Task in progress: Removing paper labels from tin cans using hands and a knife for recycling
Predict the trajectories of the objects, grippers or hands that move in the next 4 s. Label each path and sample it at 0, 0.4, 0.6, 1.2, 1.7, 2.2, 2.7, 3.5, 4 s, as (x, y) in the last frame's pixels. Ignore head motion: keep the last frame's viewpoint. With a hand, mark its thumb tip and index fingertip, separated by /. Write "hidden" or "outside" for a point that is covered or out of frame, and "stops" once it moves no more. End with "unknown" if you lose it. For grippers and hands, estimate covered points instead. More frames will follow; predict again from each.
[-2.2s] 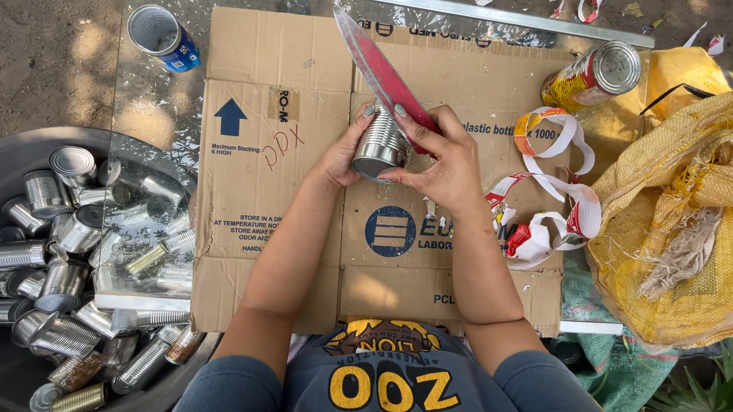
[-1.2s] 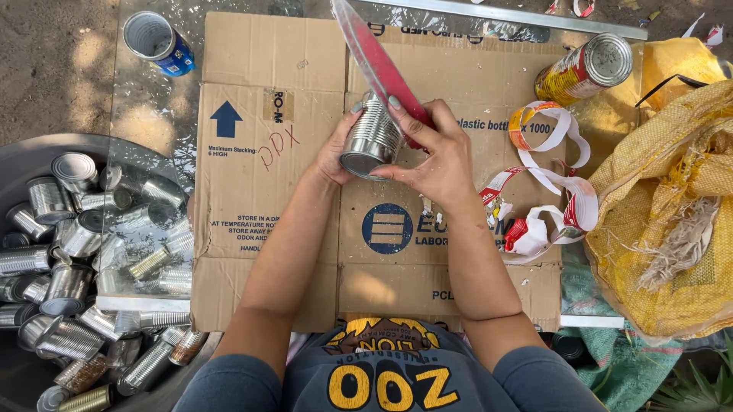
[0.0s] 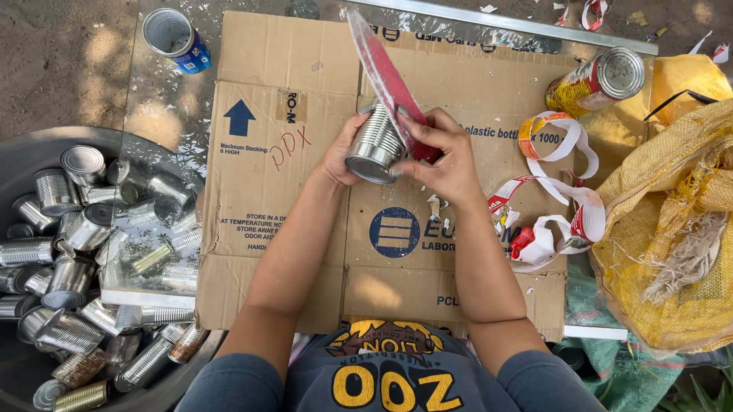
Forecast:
red kitchen knife: (407, 109) (395, 121) (414, 112) (405, 113) (406, 111) (407, 111) (396, 122) (433, 107) (405, 117)
right hand: (386, 165)/(398, 117) (407, 138)/(384, 128) (419, 132)/(398, 121) (398, 144)/(395, 122) (379, 169)/(391, 117) (384, 157)/(393, 117) (405, 143)/(394, 130) (431, 126)/(418, 111) (411, 138)/(394, 128)

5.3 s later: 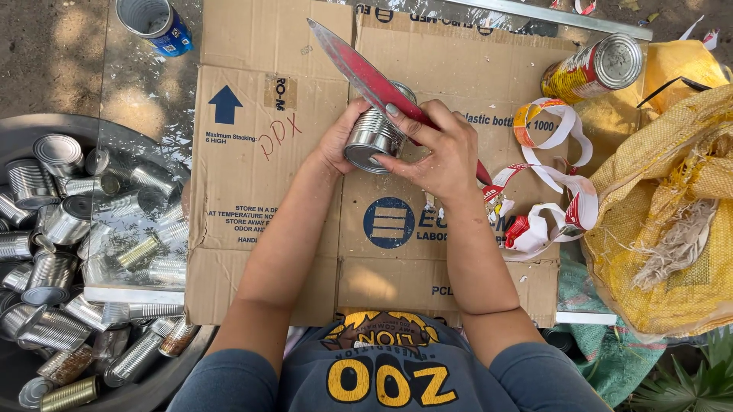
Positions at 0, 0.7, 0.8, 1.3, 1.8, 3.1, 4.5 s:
red kitchen knife: (401, 103) (401, 110) (415, 98) (436, 94) (402, 99) (400, 96) (396, 95)
right hand: (376, 156)/(387, 109) (381, 159)/(393, 117) (405, 126)/(404, 109) (434, 112)/(417, 99) (369, 176)/(388, 102) (370, 171)/(388, 103) (365, 165)/(384, 102)

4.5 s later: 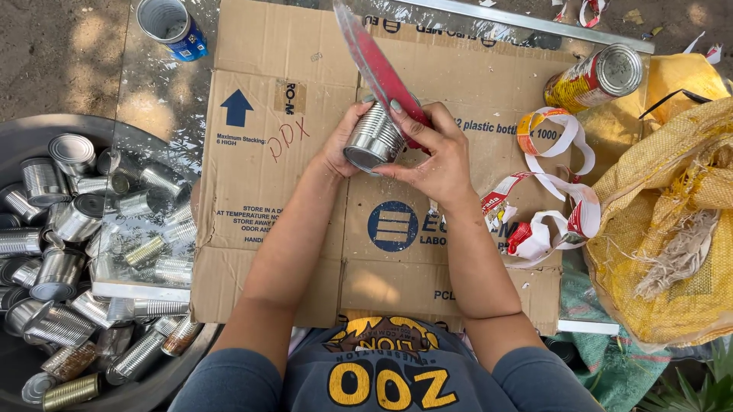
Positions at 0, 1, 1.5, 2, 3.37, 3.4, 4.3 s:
red kitchen knife: (403, 101) (399, 112) (403, 108) (400, 112) (400, 113) (400, 113) (384, 125)
right hand: (371, 168)/(391, 107) (377, 164)/(387, 118) (374, 169)/(391, 113) (374, 166)/(388, 122) (373, 158)/(384, 124) (374, 158)/(385, 124) (370, 162)/(375, 135)

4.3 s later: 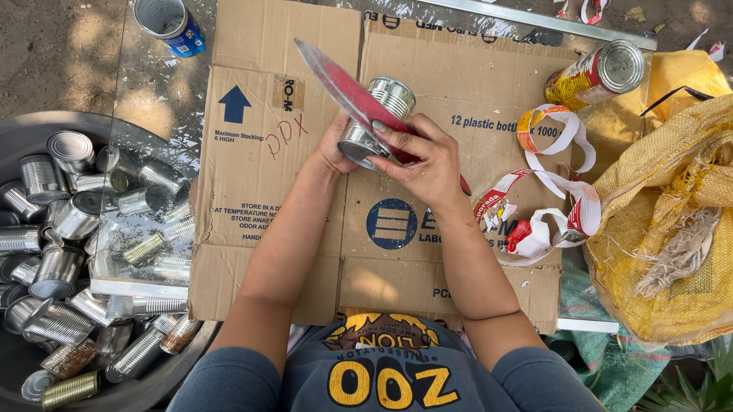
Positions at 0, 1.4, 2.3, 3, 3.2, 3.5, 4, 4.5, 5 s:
bare ribbed silver tin can: (377, 122) (380, 124) (380, 116) (381, 120) (373, 120) (381, 124) (389, 133) (393, 139) (383, 127)
red kitchen knife: (385, 118) (385, 123) (446, 121) stops
left hand: (357, 99)/(381, 106) (365, 94)/(393, 103) (359, 109)/(371, 92) (371, 110)/(382, 80) (363, 105)/(374, 94) (371, 104)/(380, 97) (383, 115)/(391, 99) (394, 132)/(397, 101) (355, 90)/(382, 99)
right hand: (370, 156)/(375, 129) (373, 164)/(374, 137) (366, 155)/(408, 101) (374, 140)/(406, 104) (405, 124)/(397, 112) (381, 126)/(397, 102) (420, 111)/(408, 120) (422, 112)/(411, 114) (453, 124)/(430, 151)

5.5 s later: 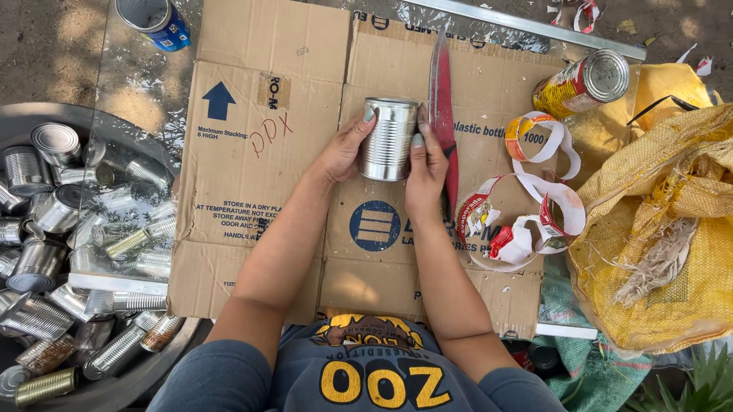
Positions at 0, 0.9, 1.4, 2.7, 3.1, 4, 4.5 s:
bare ribbed silver tin can: (387, 138) (397, 155) (382, 135) (402, 137) (404, 132) (408, 150) (404, 129)
left hand: (372, 116)/(387, 110) (395, 156)/(401, 122) (374, 122)/(381, 107) (398, 143)/(397, 113) (383, 127)/(397, 114) (398, 156)/(408, 122) (389, 130)/(389, 117)
right hand: (419, 142)/(423, 121) (409, 142)/(422, 114) (390, 151)/(406, 118) (391, 157)/(414, 124) (443, 134)/(410, 134) (447, 144)/(420, 136) (442, 145)/(445, 119)

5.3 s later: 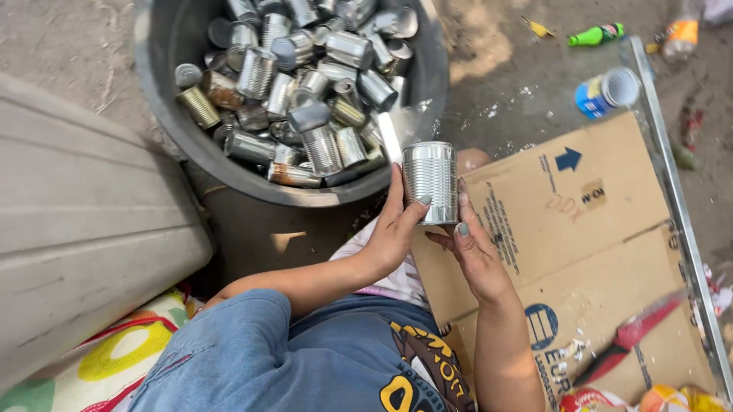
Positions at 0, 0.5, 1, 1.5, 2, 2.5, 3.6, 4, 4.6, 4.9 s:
bare ribbed silver tin can: (431, 183) (274, 105) (356, 57) hidden hidden hidden hidden hidden hidden hidden
left hand: (431, 199)/(398, 162) (300, 121)/(267, 104) (473, 235)/(490, 181) outside outside outside outside outside outside outside
right hand: (464, 228)/(464, 185) (384, 185)/(378, 149) (501, 318)/(507, 281) outside outside outside outside outside outside outside

